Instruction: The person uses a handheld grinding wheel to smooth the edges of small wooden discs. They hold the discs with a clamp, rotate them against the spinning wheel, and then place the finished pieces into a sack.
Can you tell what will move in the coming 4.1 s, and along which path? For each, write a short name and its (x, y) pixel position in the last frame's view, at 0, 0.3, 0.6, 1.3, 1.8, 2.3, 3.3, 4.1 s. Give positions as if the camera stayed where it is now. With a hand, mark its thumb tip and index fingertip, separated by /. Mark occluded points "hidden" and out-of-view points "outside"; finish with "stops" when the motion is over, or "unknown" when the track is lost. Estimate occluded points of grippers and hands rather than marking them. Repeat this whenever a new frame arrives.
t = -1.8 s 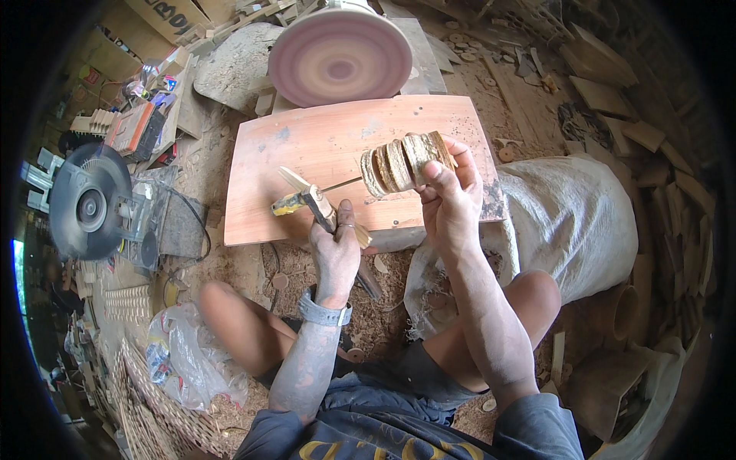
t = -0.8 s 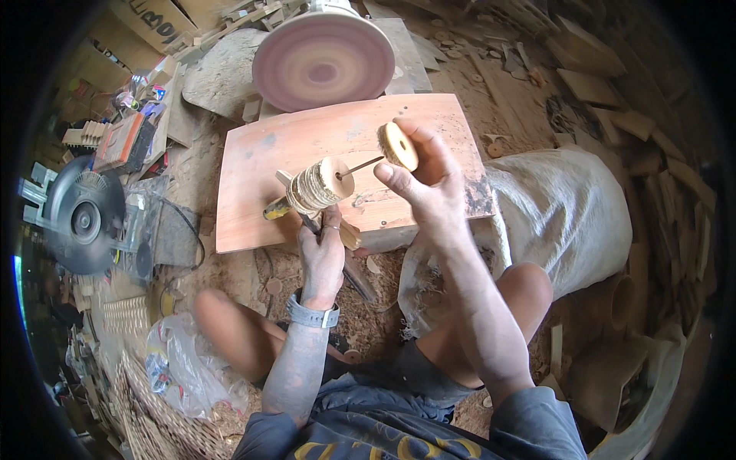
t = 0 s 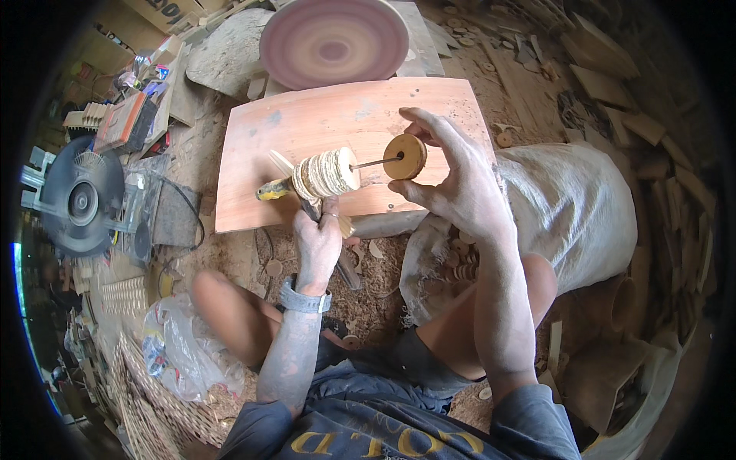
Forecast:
stack of wooden discs: (325, 174) (331, 177) (353, 182) (301, 143) (335, 100) (375, 65) (394, 61) (390, 61)
spindle tool with dark wooden handle: (309, 209) (309, 208) (325, 209) (293, 191) (320, 140) (384, 133) (405, 138) (403, 138)
pale flat wooden stick: (285, 166) (282, 165) (314, 165) (378, 149) (381, 111) (411, 67) (430, 64) (426, 61)
left hand: (331, 194)/(336, 198) (330, 200)/(330, 207) (347, 205)/(350, 213) (310, 163)/(319, 190) (340, 127)/(343, 145) (386, 92)/(385, 98) (399, 87)/(400, 93) (398, 88)/(398, 92)
right hand: (400, 185)/(406, 112) (413, 195)/(405, 135) (384, 190)/(400, 115) (391, 156)/(373, 145) (375, 131)/(386, 123) (419, 82)/(423, 83) (433, 84)/(438, 87) (424, 84)/(436, 84)

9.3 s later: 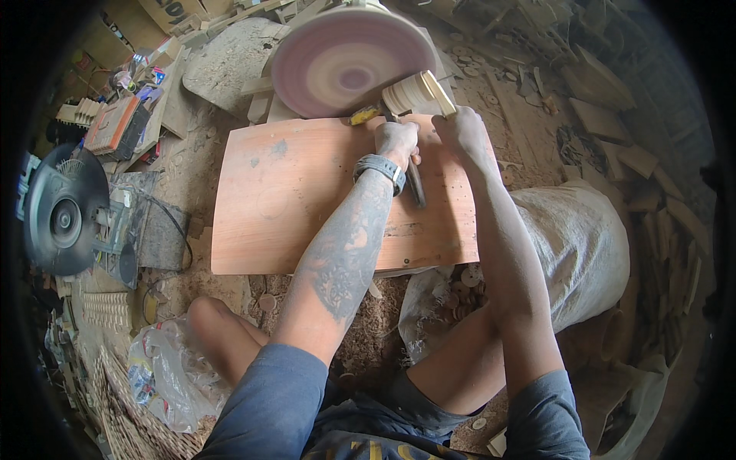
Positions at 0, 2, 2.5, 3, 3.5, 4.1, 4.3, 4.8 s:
stack of wooden discs: (406, 93) (400, 109) (304, 159) (176, 301) (124, 394) hidden hidden hidden
spindle tool with dark wooden handle: (414, 181) (360, 139) (277, 209) (216, 361) (125, 415) (157, 406) (226, 345) (217, 246)
pale flat wooden stick: (439, 95) (443, 133) (417, 140) (474, 94) (477, 90) (266, 192) (209, 296) (210, 225)
left hand: (416, 125)/(416, 130) (388, 138)/(374, 152) (303, 203)/(303, 227) (193, 322)/(208, 342) (127, 409)/(132, 416) (107, 383)/(128, 388) (188, 315)/(222, 310) (173, 217)/(201, 222)
right hand: (438, 118)/(444, 120) (416, 145)/(425, 158) (391, 133)/(391, 128) (415, 83)/(425, 114) (430, 82)/(437, 101) (274, 219)/(270, 209) (225, 294)/(222, 279) (472, 303)/(477, 296)

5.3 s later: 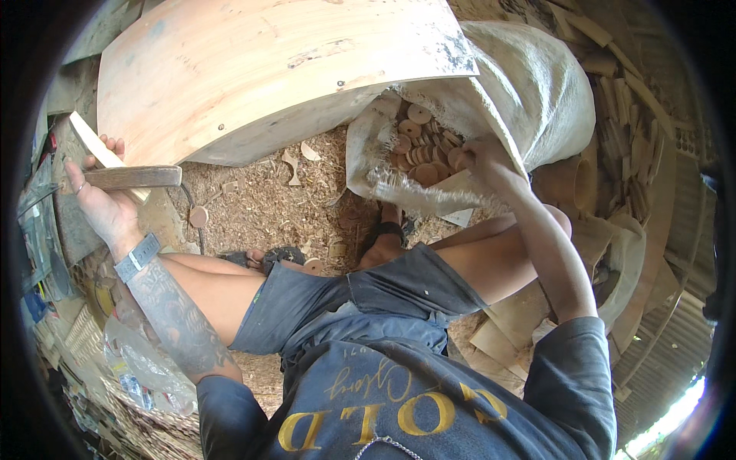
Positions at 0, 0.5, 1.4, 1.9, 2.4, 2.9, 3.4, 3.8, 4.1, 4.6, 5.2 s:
short stack of wooden discs: hidden hidden hidden hidden hidden (340, 158) (295, 176) stops
right hand: (464, 158)/(467, 147) (493, 78)/(499, 70) (463, 126)/(481, 107) (465, 131)/(482, 107) (457, 140)/(460, 110) (351, 162)/(356, 141) (474, 119)/(480, 105) (478, 119)/(479, 103) (484, 128)/(482, 110) (471, 139)/(473, 114) (469, 142)/(469, 124)

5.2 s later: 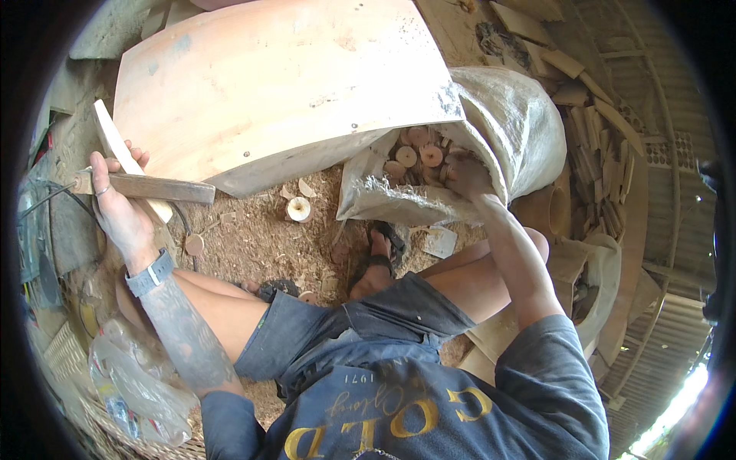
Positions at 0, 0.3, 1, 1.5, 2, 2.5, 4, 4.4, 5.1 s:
small bunch of wooden discs: hidden hidden hidden hidden hidden (435, 158) (267, 216) (241, 218) (241, 218)
right hand: (451, 180)/(451, 163) (447, 174)/(448, 163) (457, 161)/(461, 164) (446, 165)/(460, 145) (454, 166)/(453, 145) (442, 170)/(443, 146) (274, 230)/(278, 201) (390, 226)/(393, 224) (439, 180)/(436, 163)

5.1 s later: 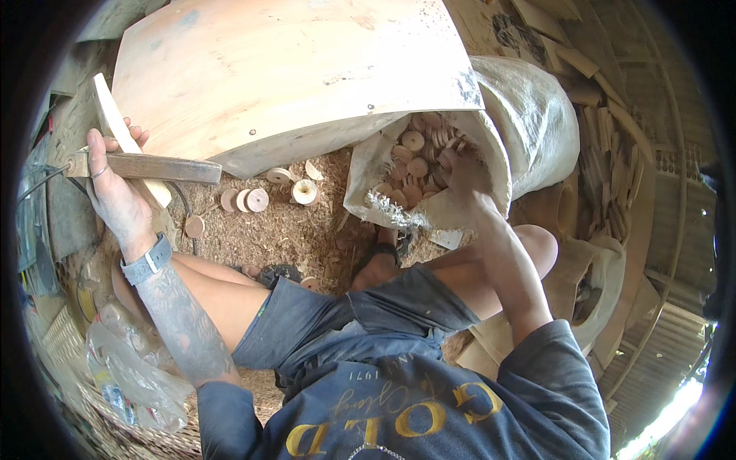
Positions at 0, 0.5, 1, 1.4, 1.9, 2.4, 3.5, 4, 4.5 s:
small bunch of wooden discs: hidden hidden hidden hidden hidden (380, 174) (363, 198) (369, 198) (371, 170)
right hand: (451, 169)/(448, 152) (405, 180)/(407, 160) (406, 191)/(405, 163) (400, 183)/(396, 163) (380, 172)/(384, 154) (376, 178)/(385, 163) (359, 200)/(364, 190) (369, 202)/(371, 184) (370, 176)/(381, 161)

